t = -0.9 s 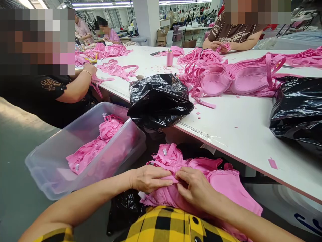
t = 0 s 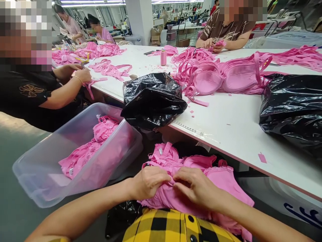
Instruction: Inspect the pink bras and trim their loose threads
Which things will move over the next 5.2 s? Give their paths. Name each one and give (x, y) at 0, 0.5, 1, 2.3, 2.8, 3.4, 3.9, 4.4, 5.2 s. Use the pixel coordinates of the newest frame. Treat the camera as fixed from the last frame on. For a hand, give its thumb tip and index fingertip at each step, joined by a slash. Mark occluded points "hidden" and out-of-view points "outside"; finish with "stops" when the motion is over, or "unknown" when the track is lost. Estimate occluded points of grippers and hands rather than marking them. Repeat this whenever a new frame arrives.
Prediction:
pink bra: (194, 188) (195, 189) (196, 189) (193, 193) (193, 187) (196, 185) (195, 186) (193, 184) (190, 195)
left hand: (166, 180)/(174, 183) (165, 177)/(169, 180) (166, 182)/(169, 185) (164, 188)/(171, 190) (166, 188)/(167, 189) (170, 180)/(171, 180) (165, 188)/(174, 187) (172, 194)/(180, 199) (170, 188)/(177, 192)
right hand: (176, 183)/(174, 186) (174, 183)/(175, 186) (174, 182)/(173, 187) (176, 183)/(172, 187) (170, 182)/(171, 186) (175, 183)/(177, 187) (175, 185)/(174, 192) (178, 196)/(176, 200) (179, 180)/(179, 181)

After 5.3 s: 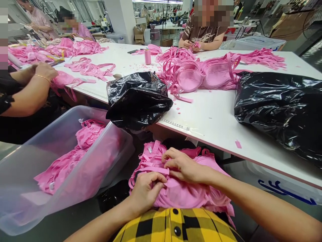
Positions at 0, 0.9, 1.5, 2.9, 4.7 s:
pink bra: (181, 188) (183, 181) (185, 183) (184, 188) (182, 186)
left hand: (161, 182)/(167, 185) (159, 177)/(161, 177) (163, 189)/(165, 189) (161, 190)/(162, 180) (159, 186)/(164, 170)
right hand: (167, 170)/(168, 174) (170, 175)/(164, 178) (169, 187)/(173, 195) (171, 184)/(165, 178) (171, 175)/(182, 178)

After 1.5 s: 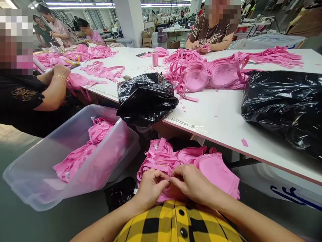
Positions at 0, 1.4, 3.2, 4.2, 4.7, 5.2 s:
left hand: (168, 181)/(169, 181) (166, 180)/(167, 172) (164, 177)/(169, 164) (171, 191)/(174, 164) (163, 180)/(173, 166) (166, 187)/(171, 161)
right hand: (174, 179)/(177, 186) (175, 174)/(170, 169) (176, 167)/(185, 170) (183, 186)/(185, 196) (180, 174)/(174, 176) (182, 175)/(177, 177)

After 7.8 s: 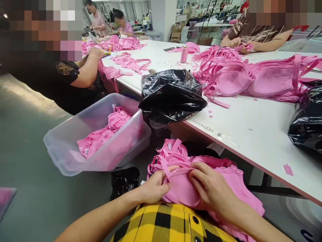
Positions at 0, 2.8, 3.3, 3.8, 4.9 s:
pink bra: (201, 188) (196, 182) stops
pink oval foam bra pad: hidden hidden hidden (191, 144) (225, 180)

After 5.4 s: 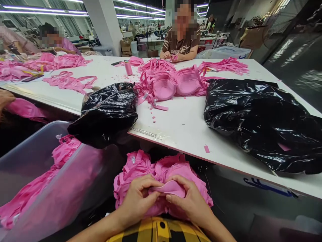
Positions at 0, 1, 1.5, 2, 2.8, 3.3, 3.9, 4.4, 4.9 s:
pink oval foam bra pad: (169, 189) (175, 189) (180, 197) (208, 181) hidden hidden hidden hidden hidden
left hand: (159, 193)/(165, 189) (164, 188)/(171, 189) (181, 191)/(177, 197) (190, 177)/(191, 180) (200, 190)/(196, 191) (194, 187)/(192, 189) (193, 189)/(194, 190) (197, 181)/(195, 182) (194, 173)/(187, 177)
right hand: (165, 196)/(164, 185) (173, 198)/(168, 184) (186, 201)/(176, 200) (218, 186)/(212, 183) (207, 188)/(203, 194) (203, 190)/(198, 194) (201, 194)/(203, 204) (201, 197)/(205, 207) (201, 191)/(190, 190)

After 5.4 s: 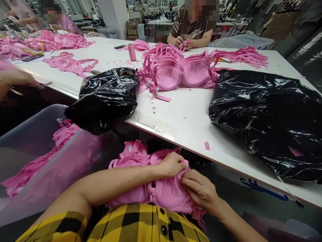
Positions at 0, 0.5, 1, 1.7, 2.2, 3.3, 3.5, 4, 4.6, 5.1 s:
left hand: (188, 166)/(183, 172) (186, 183)/(184, 175) (182, 177)/(182, 180) (179, 179)/(181, 183) (183, 180)/(186, 185) (184, 169)/(172, 174) (184, 167)/(171, 174) (184, 167)/(177, 176) (176, 174)/(171, 162) (187, 164)/(178, 170)
right hand: (188, 183)/(181, 185) (186, 179)/(185, 178) (191, 179)/(186, 180) (182, 180)/(183, 180) (185, 182)/(185, 181) (182, 181)/(186, 189) (181, 180)/(180, 186) (181, 180)/(178, 185) (188, 181)/(185, 183) (182, 179)/(181, 184)

